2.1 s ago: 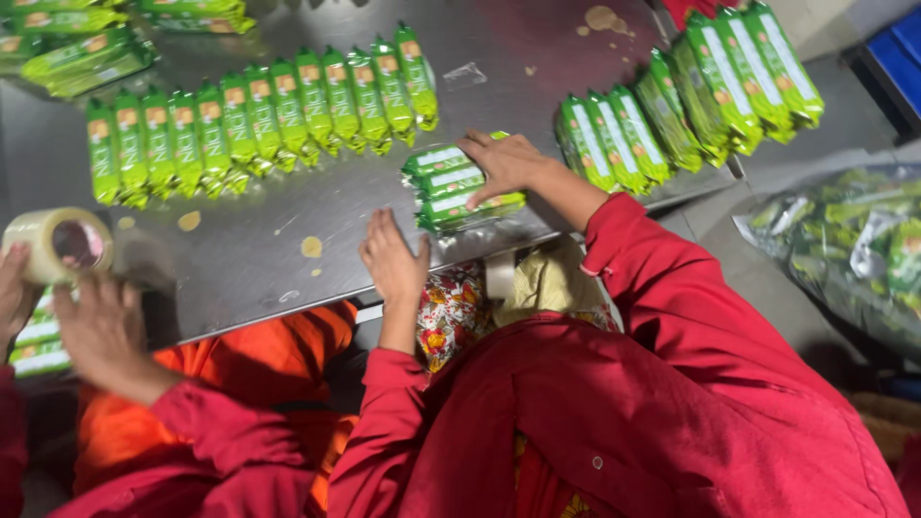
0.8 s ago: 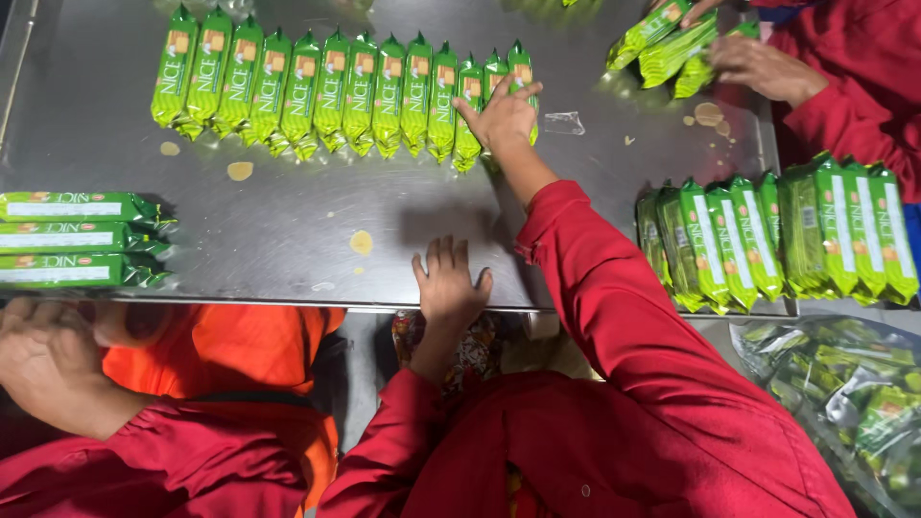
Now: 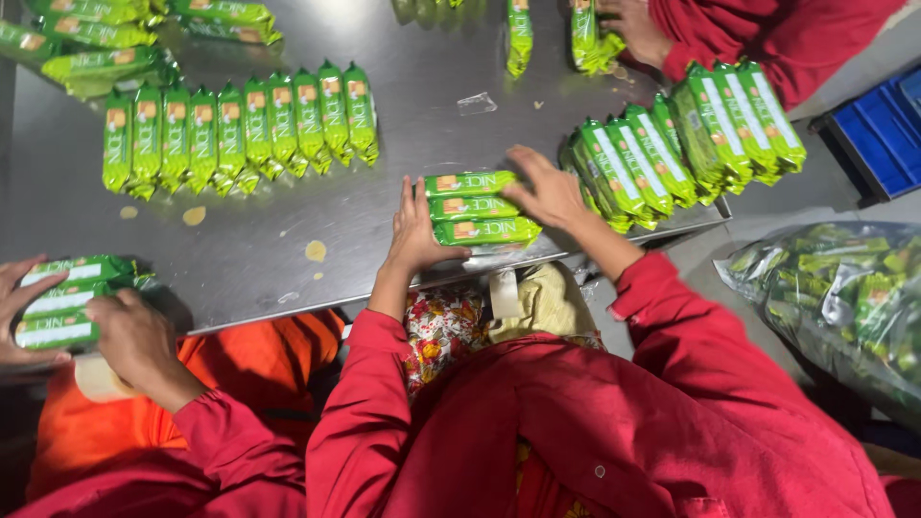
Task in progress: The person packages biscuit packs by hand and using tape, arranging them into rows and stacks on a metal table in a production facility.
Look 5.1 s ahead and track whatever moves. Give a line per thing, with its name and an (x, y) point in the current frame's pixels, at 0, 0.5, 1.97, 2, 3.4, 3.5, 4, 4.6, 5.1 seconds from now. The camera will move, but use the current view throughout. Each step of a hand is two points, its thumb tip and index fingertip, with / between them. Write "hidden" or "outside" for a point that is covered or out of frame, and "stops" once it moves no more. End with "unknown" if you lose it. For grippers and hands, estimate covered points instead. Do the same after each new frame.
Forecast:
clear tape roll: (505, 292) (505, 292) (515, 305) (517, 303) (514, 291) (523, 263) (469, 134) (482, 160) (491, 282)
bundle of green biscuit packs: (479, 209) (487, 187) (477, 189) (477, 189) (495, 217) (487, 217) (488, 203) (485, 208) (466, 186)
left hand: (467, 258)/(415, 179) (483, 232)/(435, 171) (508, 281)/(513, 267) (510, 281)/(513, 262) (471, 180)/(471, 183) (434, 180)/(451, 192) (520, 292)/(521, 264) (462, 238)/(452, 176) (462, 235)/(443, 164)
right hand: (506, 191)/(513, 152) (507, 149)/(508, 145) (514, 270)/(517, 258) (511, 263)/(511, 254) (505, 288)/(511, 287) (522, 255)/(521, 250) (459, 141)/(466, 138) (482, 184)/(481, 173) (511, 282)/(508, 279)

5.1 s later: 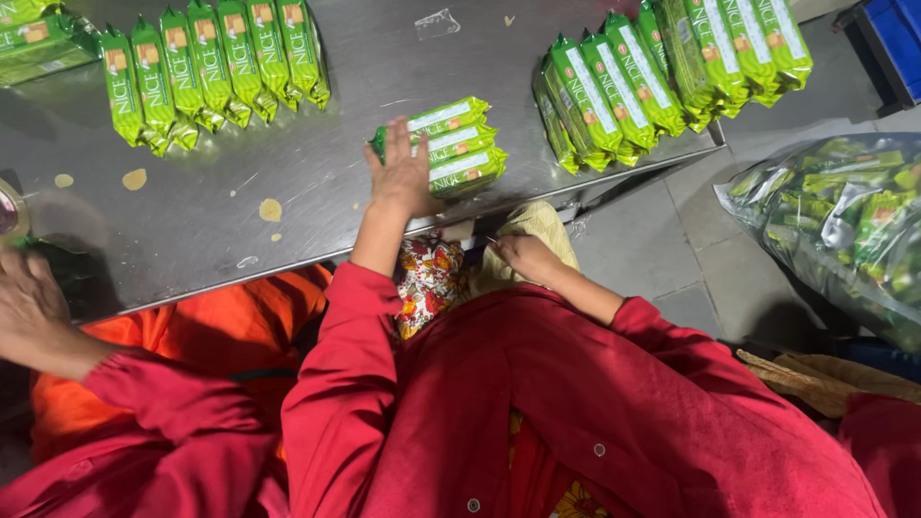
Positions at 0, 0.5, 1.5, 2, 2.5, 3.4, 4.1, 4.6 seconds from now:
bundle of green biscuit packs: (443, 148) (445, 138) (556, 81) (641, 79) (641, 79) (188, 183) (155, 139) (155, 139)
stack of green biscuit bundles: (737, 46) (737, 46) (737, 46) (773, 31) (743, 67) (300, 166) (264, 135) (264, 135)
small cutter blade: (492, 242) hidden hidden (381, 197) (353, 238) hidden (516, 150) (510, 150)
left hand: (442, 203)/(416, 123) (452, 180)/(430, 115) (408, 194)/(371, 163) (400, 193)/(377, 175) (358, 225)/(352, 222) (277, 252)/(227, 239) (468, 279)/(447, 262) (467, 274)/(455, 273)
right hand: (498, 246)/(495, 243) (471, 198)/(470, 197) (530, 143)/(578, 24) (708, 13)/outside (800, 29)/(736, 55) (379, 148)/(362, 159) (491, 148)/(494, 148) (490, 150)/(496, 147)

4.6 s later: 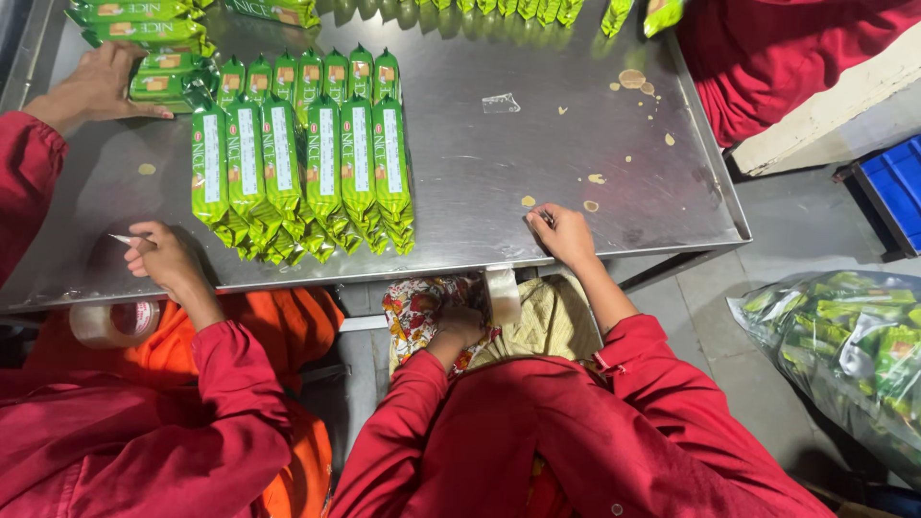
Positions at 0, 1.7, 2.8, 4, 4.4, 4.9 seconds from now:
small cutter blade: (547, 219) hidden hidden (612, 321) hidden hidden
left hand: (486, 329)/(473, 327) (487, 321)/(484, 306) (444, 292)/(436, 277) (489, 362)/(495, 351) (478, 305)/(477, 292) (435, 259)/(429, 246)
right hand: (529, 216)/(534, 214) (518, 305)/(517, 298) (510, 300)/(507, 307) (596, 329)/(612, 321) (521, 325)/(517, 317) (567, 229)/(564, 225)

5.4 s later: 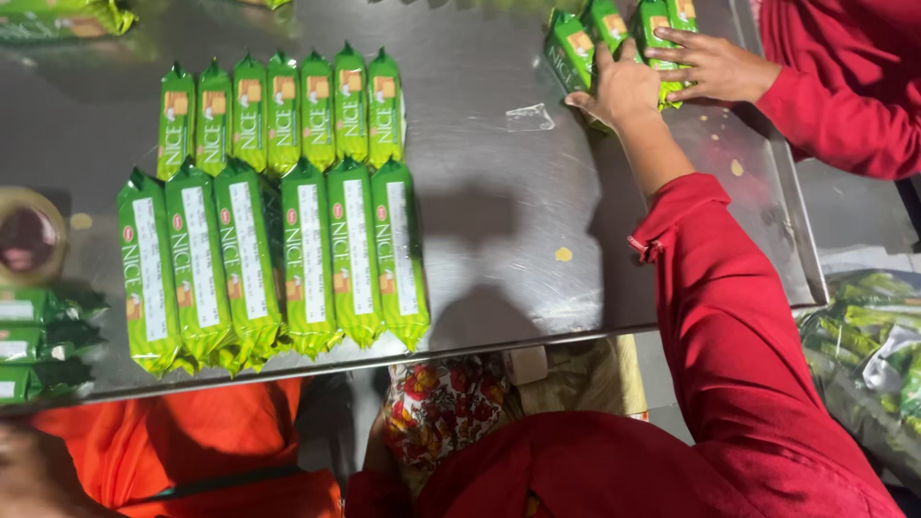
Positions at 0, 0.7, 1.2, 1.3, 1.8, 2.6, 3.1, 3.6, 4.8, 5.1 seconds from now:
clear tape roll: (528, 364) (528, 364) (528, 364) (528, 364) (528, 364) (528, 364) (526, 347) (545, 409) (555, 375) (557, 372)
bundle of green biscuit packs: (604, 55) (601, 70) (567, 123) (562, 158) (544, 287) (540, 273) (542, 257) (542, 257) (541, 272) (541, 271)
left hand: (297, 300)/(278, 285) (207, 278)/(177, 266) (377, 307)/(357, 289) (429, 328)/(412, 308) (528, 417)/(524, 389) (534, 336)/(489, 252) (509, 368)/(501, 350) (536, 374)/(542, 363) (539, 260)/(518, 230) (513, 237)/(507, 231)
right hand: (568, 100)/(606, 41) (556, 80)/(619, 40) (548, 159)/(596, 80) (553, 203)/(586, 115) (569, 340)/(552, 255) (600, 260)/(606, 227) (539, 361)/(549, 340) (553, 447)/(560, 424) (581, 286)/(589, 285) (553, 368)/(545, 355)

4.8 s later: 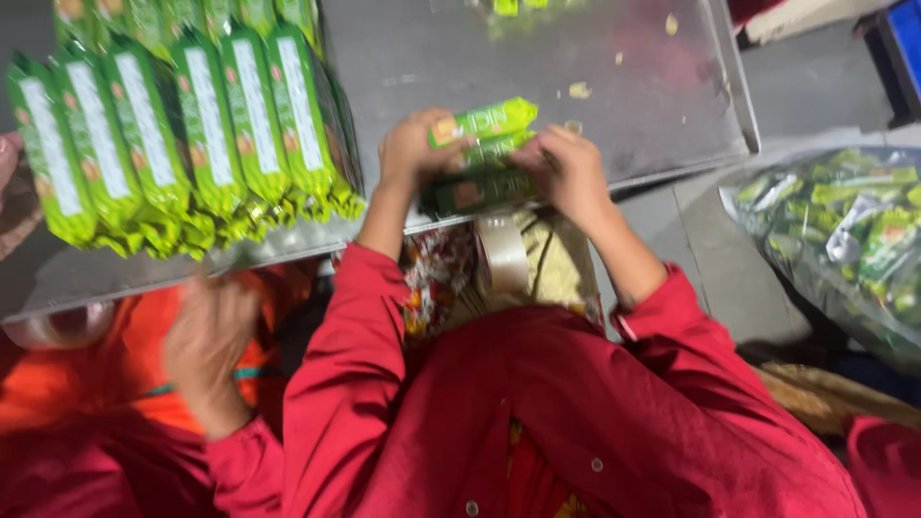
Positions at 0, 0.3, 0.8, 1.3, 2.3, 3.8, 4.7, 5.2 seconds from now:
clear tape roll: (502, 253) (504, 250) (457, 52) (481, 95) (502, 272) stops
bundle of green biscuit packs: (479, 155) (481, 157) (476, 165) (473, 169) (454, 145) (723, 114) stops
left hand: (474, 141)/(452, 116) (447, 122)/(444, 122) (451, 236)/(497, 222) (474, 212)/(435, 129) (481, 201)/(453, 132) (474, 192)/(450, 149) stops
right hand: (518, 161)/(525, 160) (502, 249)/(495, 240) (453, 38)/(459, 35) (492, 99)/(482, 94) (490, 220)/(485, 212) (604, 31)/(612, 27) outside outside

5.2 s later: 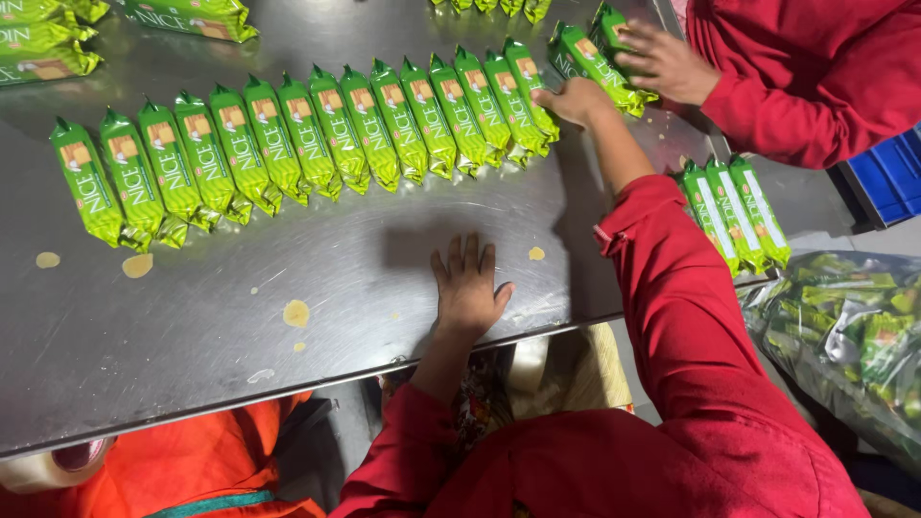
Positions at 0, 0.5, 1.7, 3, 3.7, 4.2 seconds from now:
clear tape roll: (528, 363) (528, 363) (528, 363) (556, 416) (545, 387) (521, 408)
bundle of green biscuit packs: (507, 101) (520, 144) (516, 276) (508, 266) (499, 273) (510, 311)
left hand: (514, 289)/(489, 247) (506, 289)/(480, 244) (512, 327)/(465, 255) (540, 390)/(553, 380) (549, 430)/(536, 387) (511, 297)/(491, 273)
right hand: (532, 94)/(560, 107) (501, 141)/(548, 99) (543, 248)/(545, 220) (560, 462)/(578, 435) (489, 228)/(500, 223) (546, 318)/(554, 313)

